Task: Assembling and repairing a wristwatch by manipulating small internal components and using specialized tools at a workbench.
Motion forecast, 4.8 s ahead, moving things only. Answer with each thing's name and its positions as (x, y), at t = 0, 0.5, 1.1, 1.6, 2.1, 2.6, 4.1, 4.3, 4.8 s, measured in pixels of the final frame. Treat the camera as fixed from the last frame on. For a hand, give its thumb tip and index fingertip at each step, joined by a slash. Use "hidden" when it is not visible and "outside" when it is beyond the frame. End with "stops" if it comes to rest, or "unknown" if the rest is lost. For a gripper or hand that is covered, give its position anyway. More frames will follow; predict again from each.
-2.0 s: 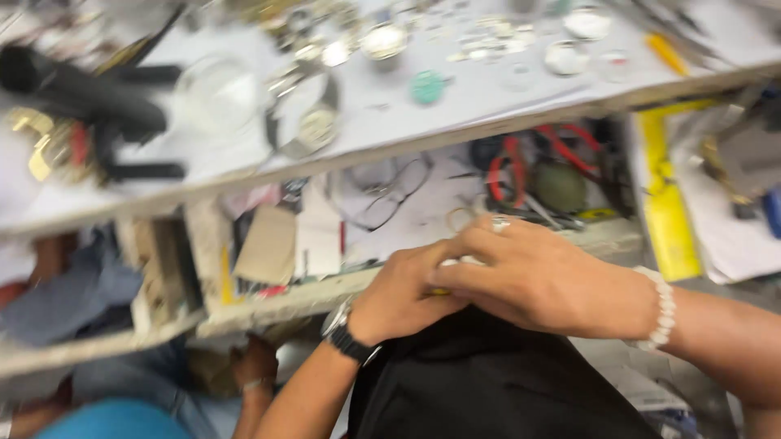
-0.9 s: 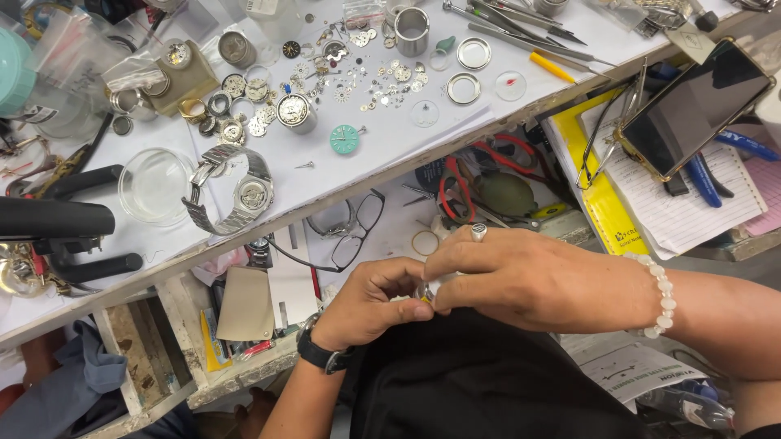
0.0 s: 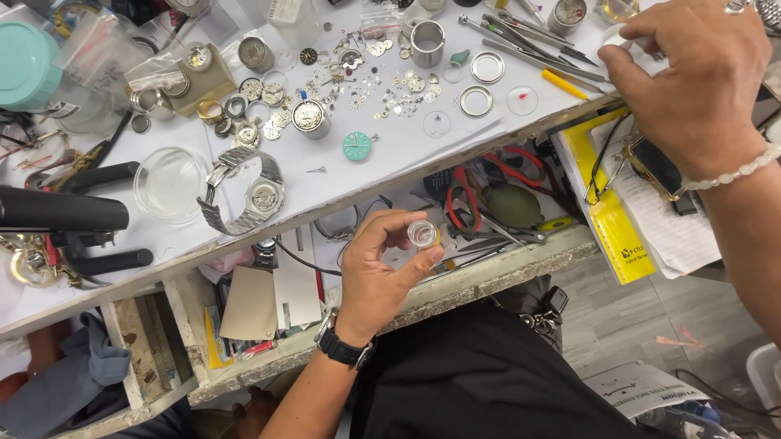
small clear jar: (422, 234) (429, 239) (431, 236) (431, 237) (433, 236) (409, 220) (411, 221) (410, 220) (404, 215)
thin metal screwdriver: hidden hidden hidden hidden hidden hidden (460, 205) (462, 204) (469, 226)
left hand: (439, 249)/(423, 218) (441, 248)/(429, 221) (443, 247)/(430, 220) (442, 247)/(431, 220) (444, 247)/(432, 219) (422, 225)/(400, 200) (425, 224)/(399, 207) (423, 223)/(400, 206) (417, 219)/(396, 200)
right hand: (609, 40)/(629, 39) (544, 22)/(548, 17) (524, 41)/(533, 33) (524, 39)/(533, 34) (521, 23)/(526, 27) (519, 108)/(512, 109) (465, 200)/(470, 197) (467, 200)/(474, 193) (475, 222)/(478, 213)

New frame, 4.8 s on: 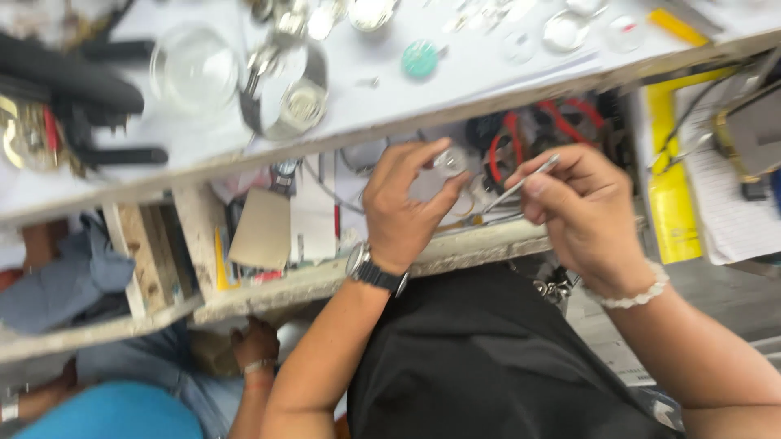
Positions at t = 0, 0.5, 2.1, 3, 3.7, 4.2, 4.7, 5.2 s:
small clear jar: (450, 162) outside hidden hidden hidden hidden hidden hidden
thin metal screwdriver: (519, 185) (535, 185) (553, 168) (404, 91) (370, 67) (407, 208) (434, 226) (436, 265)
tiny winding stem with crown: (367, 83) (367, 83) (367, 83) (367, 83) (354, 93) (386, 230) (395, 245) (401, 248)
left hand: (462, 169)/(445, 142) outside (494, 215)/(458, 206) (362, 252)/(355, 274) (350, 249)/(350, 245) (366, 242)/(332, 221) (386, 248)/(361, 242) (390, 253)/(365, 266)
right hand: (527, 181)/(531, 172) (548, 175)/(557, 175) (560, 168)/(562, 163) (375, 120)/(385, 111) (360, 91)/(358, 96) (395, 221)/(398, 228) (418, 245)/(423, 245) (444, 276)/(441, 273)

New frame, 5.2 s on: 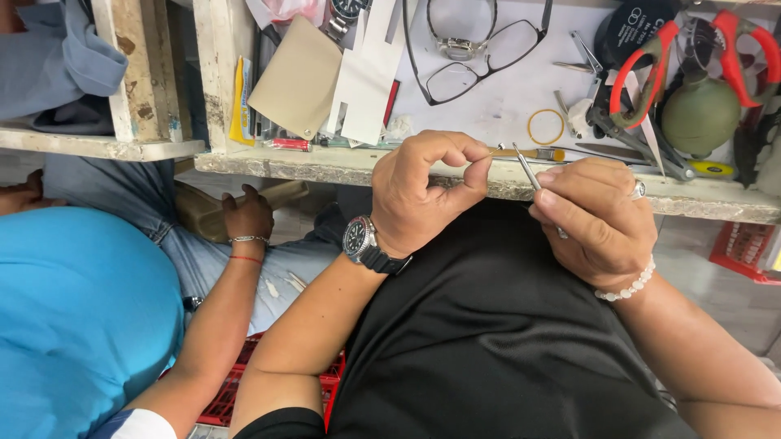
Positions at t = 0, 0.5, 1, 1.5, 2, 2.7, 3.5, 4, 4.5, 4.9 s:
thin metal screwdriver: (537, 187) (528, 184) (528, 184) (528, 184) (527, 182) (526, 180) (526, 179) (529, 181) (523, 175) (520, 176)
tiny winding stem with crown: (499, 151) (498, 149) (499, 148) (498, 146) (500, 144) (500, 142) (500, 140) (496, 136) stops
left hand: (481, 154)/(450, 160) (484, 151)/(452, 159) (488, 155)/(454, 163) (484, 151)/(452, 162) (487, 149)/(455, 162) (485, 146)/(455, 160) (491, 146)/(451, 160) (484, 138)/(444, 151) stops
right hand: (540, 204)/(543, 199) (536, 197)/(537, 190) (529, 195)/(534, 187) (531, 196)/(535, 188) (532, 189)/(533, 185) (532, 188)/(533, 181) (531, 189)/(533, 183) (532, 193)/(536, 185) (528, 182)/(527, 178) (526, 180)/(527, 181)

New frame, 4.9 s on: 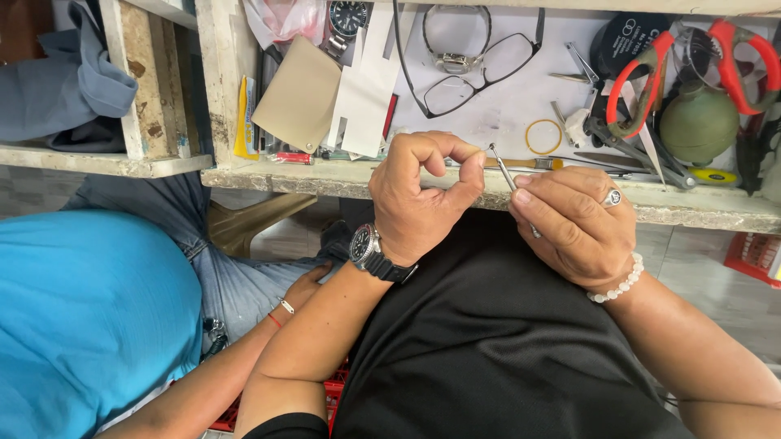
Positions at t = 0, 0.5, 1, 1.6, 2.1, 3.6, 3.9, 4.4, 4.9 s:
thin metal screwdriver: (514, 189) (514, 188) (515, 188) (513, 191) (534, 196) hidden hidden hidden hidden
tiny winding stem with crown: (488, 149) (490, 149) (490, 150) (488, 149) (491, 143) (535, 92) (547, 116) (558, 113) (559, 110)
left hand: (475, 151)/(434, 170) (483, 152)/(441, 177) (483, 152)/(440, 177) (481, 151)/(438, 177) (481, 149)/(441, 174) (501, 102)/(436, 96) (513, 118)/(442, 108) (514, 108)/(454, 57) (527, 102)/(470, 30)
right hand: (520, 193)/(520, 194) (515, 198)/(513, 194) (515, 199)/(514, 194) (514, 201)/(512, 197) (533, 206)/(535, 196) outside (543, 132)/(567, 107) (559, 108)/(581, 101) (571, 105)/(589, 105)

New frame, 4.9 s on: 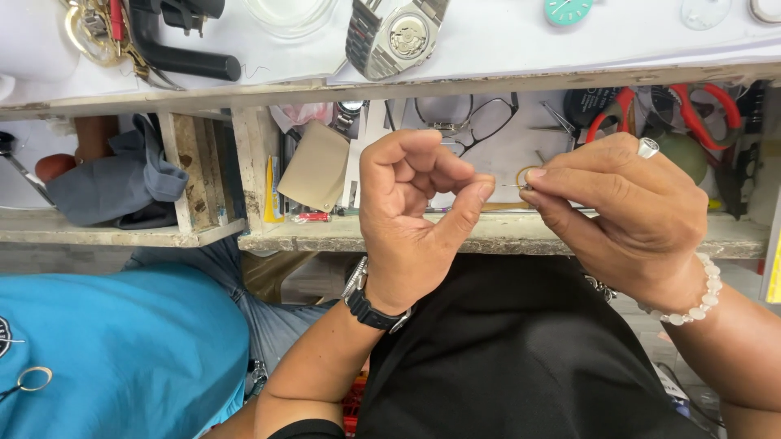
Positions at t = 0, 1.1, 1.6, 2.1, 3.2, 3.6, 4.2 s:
tiny winding stem with crown: (514, 185) (541, 191) (511, 140) (477, 82) (457, 83) (456, 81) (453, 77)
steel wristwatch with metal bracelet: (395, 37) (395, 37) (395, 37) (395, 37) (420, 47) (421, 47) (427, 47)
left hand: (485, 186)/(433, 143) (481, 203)/(468, 201) (490, 201)/(453, 168) (422, 103)/(314, 14) (418, 88)/(380, 22) stops
right hand: (524, 180)/(535, 183) (549, 201)/(556, 197) outside (487, 81)/(497, 83) (464, 79)/(473, 88) (462, 76)/(471, 86) (459, 70)/(467, 83)

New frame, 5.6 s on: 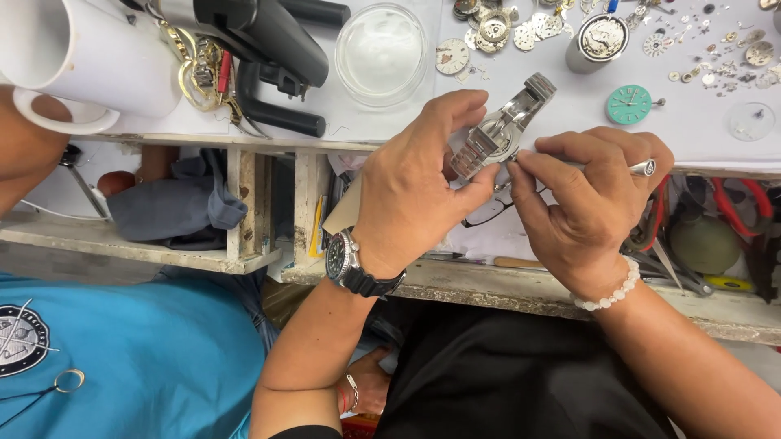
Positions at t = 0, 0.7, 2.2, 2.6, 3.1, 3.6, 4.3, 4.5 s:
left hand: (492, 167)/(477, 103) (488, 165)/(480, 103) (513, 265)/(508, 260) (522, 263)/(515, 261) (502, 266)/(493, 254) (468, 155)/(457, 129) (466, 140)/(465, 82) (466, 140)/(464, 76)
right hand: (518, 151)/(520, 164) (511, 149)/(522, 166) (589, 277)/(598, 273) (600, 278)/(607, 278) (583, 275)/(590, 276) (531, 165)/(544, 158) (501, 147)/(510, 135) (505, 148)/(512, 135)

